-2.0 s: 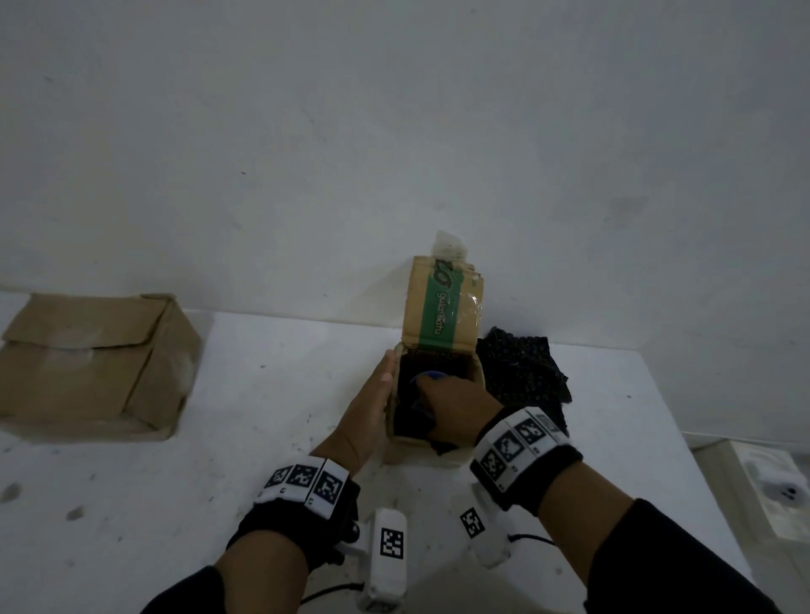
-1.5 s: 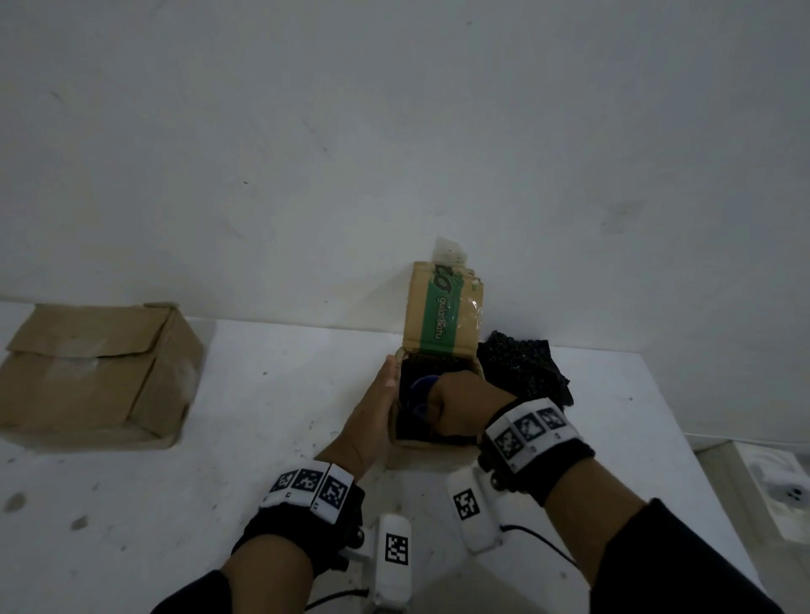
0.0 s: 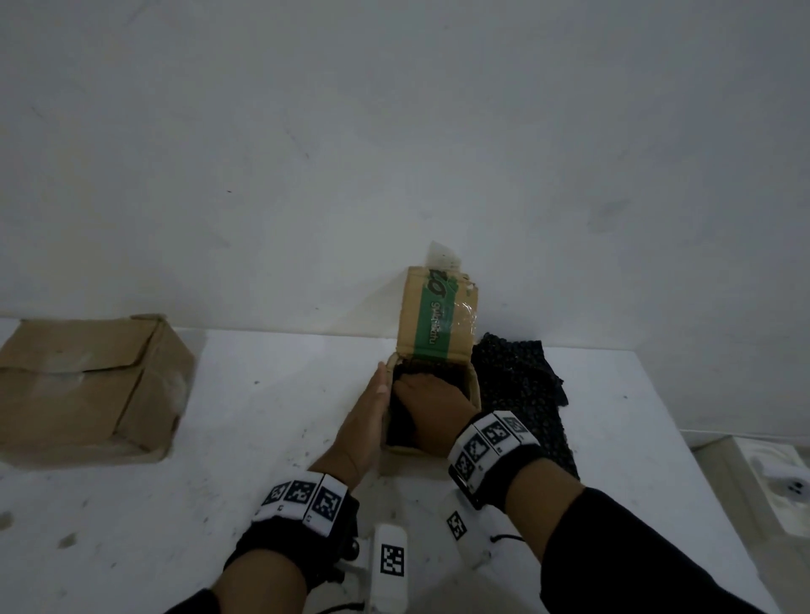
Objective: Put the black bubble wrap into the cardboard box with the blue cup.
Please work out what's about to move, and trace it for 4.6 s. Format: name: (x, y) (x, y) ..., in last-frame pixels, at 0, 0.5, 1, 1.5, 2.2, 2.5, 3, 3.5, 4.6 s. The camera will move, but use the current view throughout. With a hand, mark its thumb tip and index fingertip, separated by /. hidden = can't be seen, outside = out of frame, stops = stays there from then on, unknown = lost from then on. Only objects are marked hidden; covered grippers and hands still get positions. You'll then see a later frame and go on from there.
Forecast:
black bubble wrap piece: (516, 375) (524, 404) (530, 378) (541, 382) (442, 365) (422, 387) (410, 389) stops
left hand: (383, 381)/(384, 360) (479, 383)/(478, 338) (514, 382)/(522, 339) (519, 374)/(522, 360) (421, 371)/(435, 352) (410, 391)/(418, 369) (394, 385)/(392, 355) (389, 386)/(390, 356) (396, 387)/(391, 357)
right hand: (394, 426)/(392, 393) (520, 373)/(511, 363) (529, 393)/(540, 351) (554, 384)/(551, 375) (478, 377)/(466, 380) (436, 418)/(445, 409) (410, 395)/(421, 383) (412, 416)/(416, 390) (395, 406)/(419, 365)

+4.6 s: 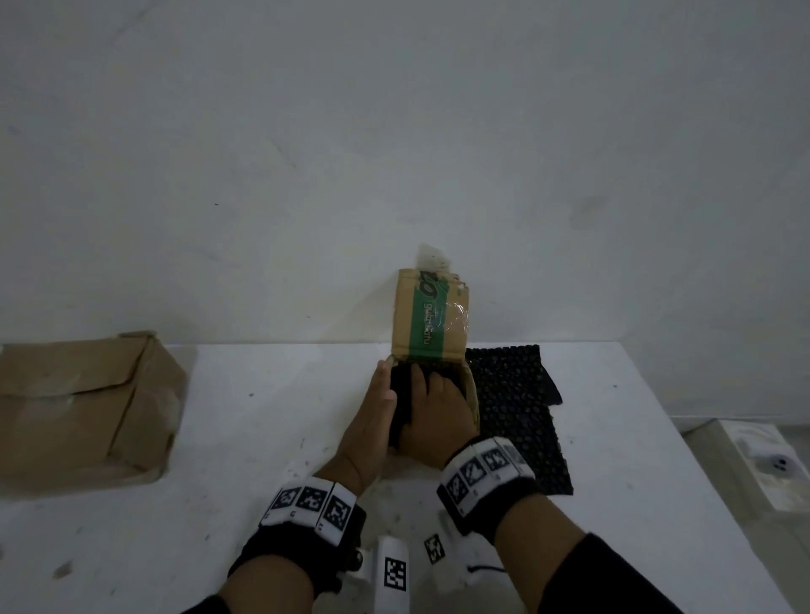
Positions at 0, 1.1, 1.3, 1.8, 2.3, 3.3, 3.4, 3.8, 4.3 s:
small cardboard box with green tape: (430, 377) (443, 396) (443, 396) (443, 396) (443, 396) (443, 396) (443, 396) (443, 396) (429, 366)
black bubble wrap sheet: (519, 415) (522, 411) (523, 416) (584, 434) (539, 368) (434, 396) (431, 399) (433, 393) (428, 401)
left hand: (394, 389)/(387, 360) (518, 412)/(499, 383) (509, 424)/(488, 389) (588, 423)/(526, 367) (492, 316)/(474, 305) (410, 385)/(384, 332) (404, 387)/(381, 332) (409, 383)/(395, 333) (384, 367)/(383, 342)
right hand: (394, 408)/(415, 367) (537, 419)/(550, 401) (533, 419)/(542, 417) (599, 392)/(624, 400) (584, 304)/(589, 322) (470, 377)/(483, 331) (465, 375)/(471, 334) (416, 419)/(404, 370) (400, 433)/(398, 382)

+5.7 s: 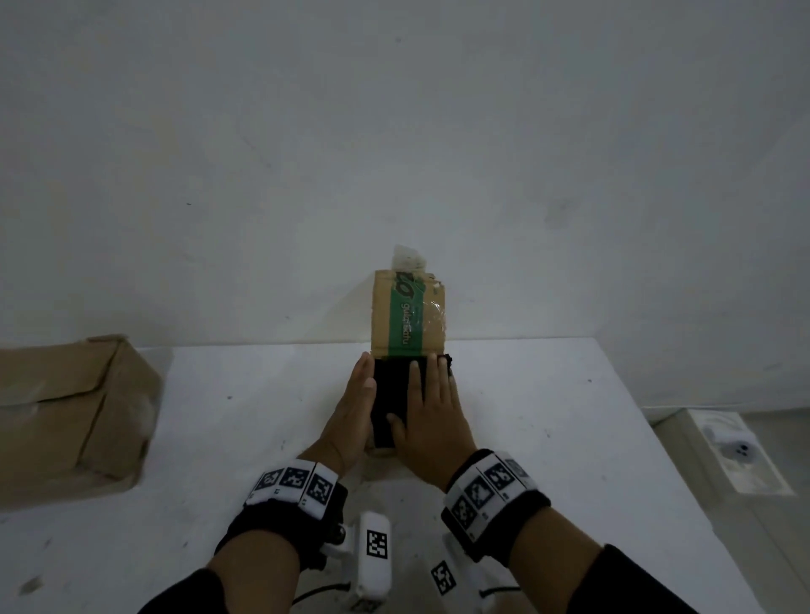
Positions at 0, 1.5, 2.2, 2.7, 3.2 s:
small cardboard box with green tape: (408, 373) (407, 375) (410, 377) (410, 411) (404, 411)
left hand: (370, 372)/(368, 352) (369, 381)/(368, 353) (366, 379)/(371, 356) (389, 407)/(370, 360) (400, 437)/(360, 364)
right hand: (391, 419)/(413, 387) (423, 428)/(382, 385) (431, 342)/(460, 307) (460, 404)/(425, 396) (392, 493)/(399, 397)

